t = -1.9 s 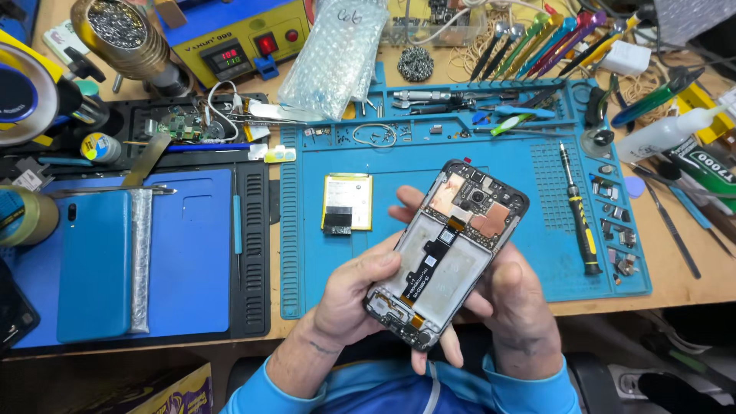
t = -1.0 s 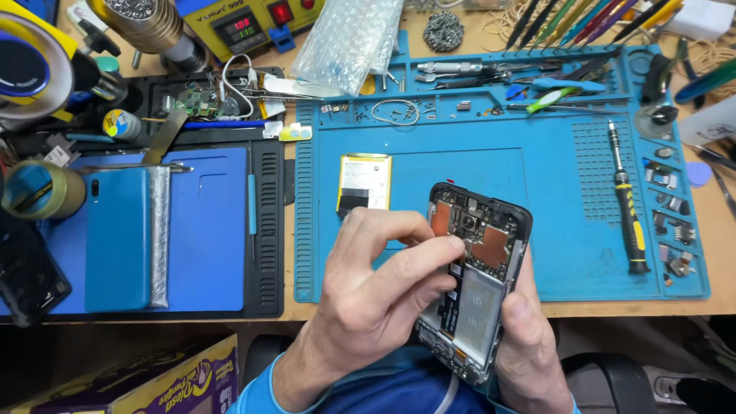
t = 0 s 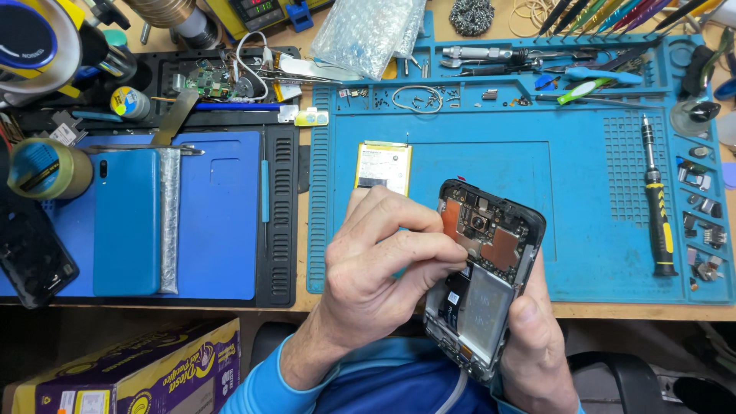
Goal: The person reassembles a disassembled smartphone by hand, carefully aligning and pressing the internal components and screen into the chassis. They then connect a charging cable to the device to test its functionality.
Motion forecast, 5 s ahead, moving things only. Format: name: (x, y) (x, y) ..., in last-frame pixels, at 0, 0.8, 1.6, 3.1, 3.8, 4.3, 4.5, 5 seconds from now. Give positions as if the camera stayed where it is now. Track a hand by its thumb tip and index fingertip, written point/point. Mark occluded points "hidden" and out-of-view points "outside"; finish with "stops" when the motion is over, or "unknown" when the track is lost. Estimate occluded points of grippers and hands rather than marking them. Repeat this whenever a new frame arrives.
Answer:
opened smartphone chassis: (484, 278) (476, 275) (474, 276) (494, 264) (492, 264) (503, 262) (502, 262) (504, 256)
left hand: (462, 264)/(462, 256) (453, 251)/(457, 247) (454, 255)/(453, 252) (487, 283)/(466, 251) (466, 267)/(446, 266) (466, 281)/(432, 262) (473, 280)/(435, 261) (477, 262)/(470, 257)
right hand: (522, 307)/(480, 215) (524, 282)/(468, 224) (519, 292)/(463, 225) (517, 318)/(497, 250) (511, 312)/(496, 236) (521, 318)/(518, 232) (519, 317)/(520, 236) (515, 313)/(518, 239)

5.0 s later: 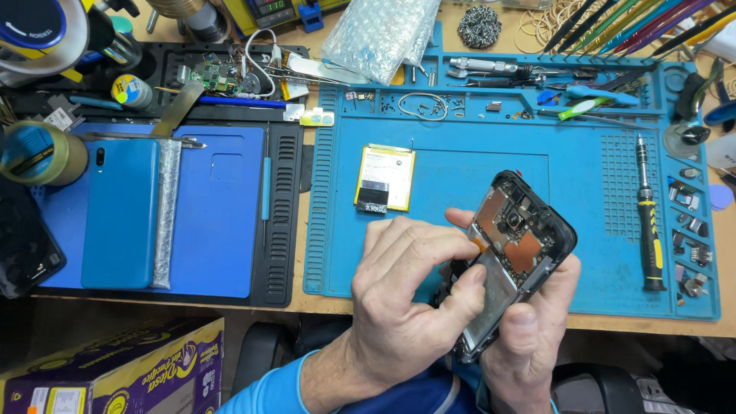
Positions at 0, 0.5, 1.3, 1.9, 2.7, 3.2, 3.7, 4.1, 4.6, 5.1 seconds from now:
opened smartphone chassis: (507, 262) (499, 266) (496, 263) (493, 266) (502, 268) (516, 270) (503, 269) (500, 274) (498, 276) (496, 280)
left hand: (481, 266)/(475, 262) (468, 264)/(464, 261) (471, 260)/(472, 257) (472, 261)/(471, 260) (461, 277)/(477, 260) (473, 271)/(486, 256) (468, 267)/(479, 259) (467, 272)/(472, 266) (470, 266)/(474, 264) (461, 259)/(469, 263)
right hand: (518, 317)/(520, 246) (513, 319)/(516, 244) (510, 312)/(515, 250) (506, 315)/(510, 252) (507, 319)/(519, 275) (539, 318)/(534, 262) (522, 322)/(517, 251) (522, 324)/(510, 262) (517, 319)/(509, 260) (525, 319)/(509, 249)

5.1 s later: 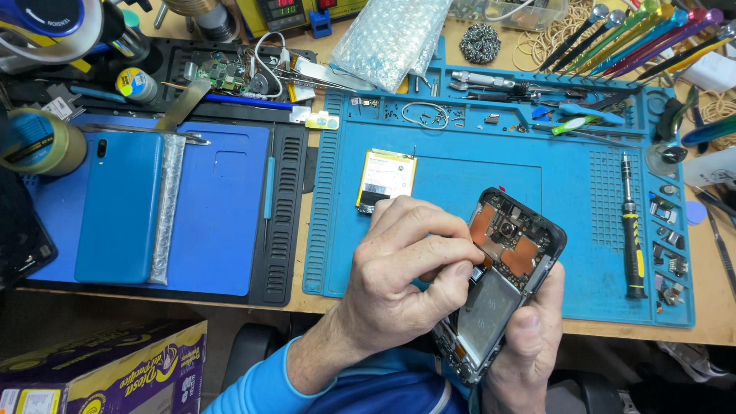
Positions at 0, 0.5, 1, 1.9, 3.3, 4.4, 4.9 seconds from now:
opened smartphone chassis: (498, 282) (499, 283) (490, 274) (540, 269) (575, 260) (578, 259) (596, 262)
left hand: (469, 260)/(476, 264) (484, 273)/(488, 273) (446, 251)/(452, 266) (520, 328)/(491, 258) (558, 277)/(532, 251) (574, 276)/(538, 268) (543, 292)/(542, 261)
right hand: (527, 319)/(509, 253) (523, 326)/(509, 260) (521, 306)/(497, 235) (562, 256)/(531, 220) (584, 256)/(590, 223) (592, 263)/(603, 220) (624, 264)/(624, 223)

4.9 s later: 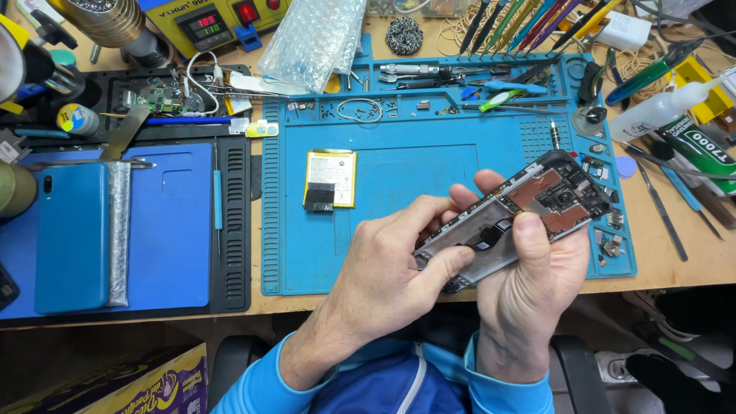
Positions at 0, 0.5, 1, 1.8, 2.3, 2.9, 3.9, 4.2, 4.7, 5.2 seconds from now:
opened smartphone chassis: (508, 223) (518, 221) (526, 222) (524, 225) (518, 225) (524, 222) (517, 225) (519, 222) (521, 218) (523, 216)
left hand: (466, 258)/(462, 229) (495, 248)/(465, 234) (478, 293)/(471, 217) (467, 251)/(478, 225) (501, 252)/(469, 216) (474, 282)/(478, 202) (507, 250)/(471, 238) (516, 241)/(490, 222) (511, 230)/(494, 224) (518, 227)/(498, 227)
right hand: (527, 220)/(533, 184) (531, 223)/(539, 186) (550, 220)/(596, 166) (547, 223)/(586, 174) (529, 227)/(550, 188) (543, 224)/(562, 183) (530, 228)/(542, 189) (533, 227)/(549, 186) (529, 224)/(551, 180) (535, 220)/(554, 177)

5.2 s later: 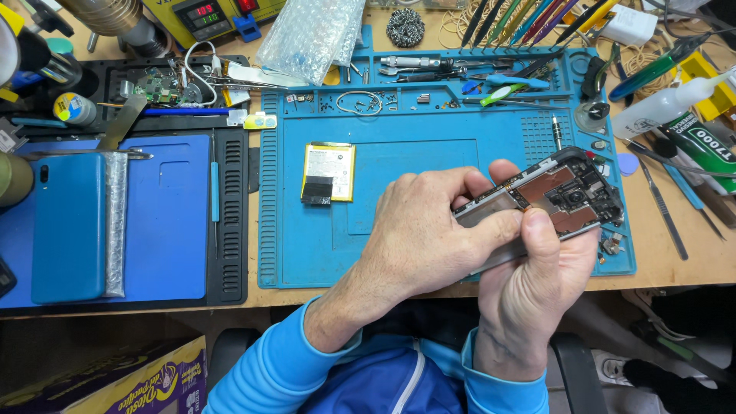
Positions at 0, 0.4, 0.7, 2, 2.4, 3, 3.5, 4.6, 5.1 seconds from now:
opened smartphone chassis: (521, 213) (523, 216) (531, 221) (482, 228) (494, 230) (491, 194) (510, 161) (529, 175) (532, 172)
left hand: (516, 224)/(496, 223) (515, 239)/(494, 222) (496, 277)/(480, 240) (471, 282)/(454, 197) (483, 289)/(458, 199) (489, 239)/(460, 205) (503, 176)/(497, 141) (501, 176)/(502, 179) (505, 170)/(509, 173)
right hand: (533, 217)/(554, 174) (538, 221)/(558, 181) (549, 224)/(574, 184) (508, 223)/(506, 181) (521, 229)/(516, 180) (507, 199)/(487, 165) (575, 172)/(535, 111) (623, 200)/(533, 123) (625, 209)/(535, 119)

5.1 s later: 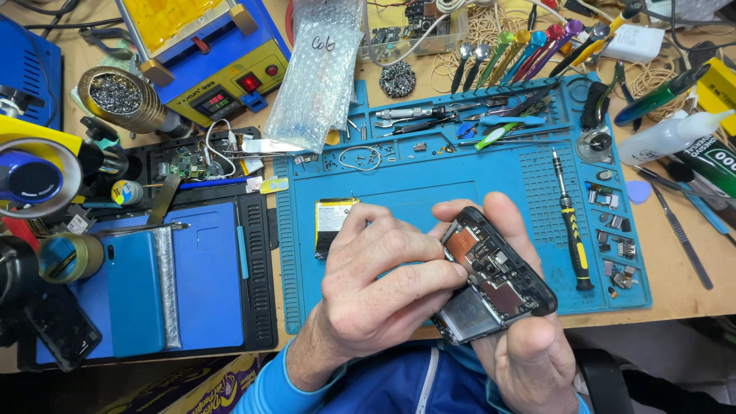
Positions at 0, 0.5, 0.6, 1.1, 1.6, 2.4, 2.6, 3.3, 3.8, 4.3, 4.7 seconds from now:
opened smartphone chassis: (484, 278) (481, 279) (475, 281) (471, 282) (460, 271) (466, 274) (465, 271) (472, 275) (429, 228) (427, 237) (432, 246)
left hand: (456, 284)/(464, 278) (461, 272)/(453, 282) (452, 272)/(440, 285) (425, 278)/(433, 291) (430, 269)/(416, 280) (442, 282)/(440, 240) (457, 310)/(440, 234) (466, 346)/(449, 250) (415, 232)/(413, 222) (416, 235)/(411, 228) (425, 251)/(416, 247)
right hand: (549, 338)/(495, 212) (531, 345)/(492, 217) (521, 348)/(489, 222) (521, 345)/(490, 216) (505, 308)/(471, 203) (475, 284)/(489, 234) (478, 280)/(496, 218) (482, 259)/(478, 188) (434, 237)/(471, 187) (429, 253)/(457, 191) (433, 257)/(462, 196)

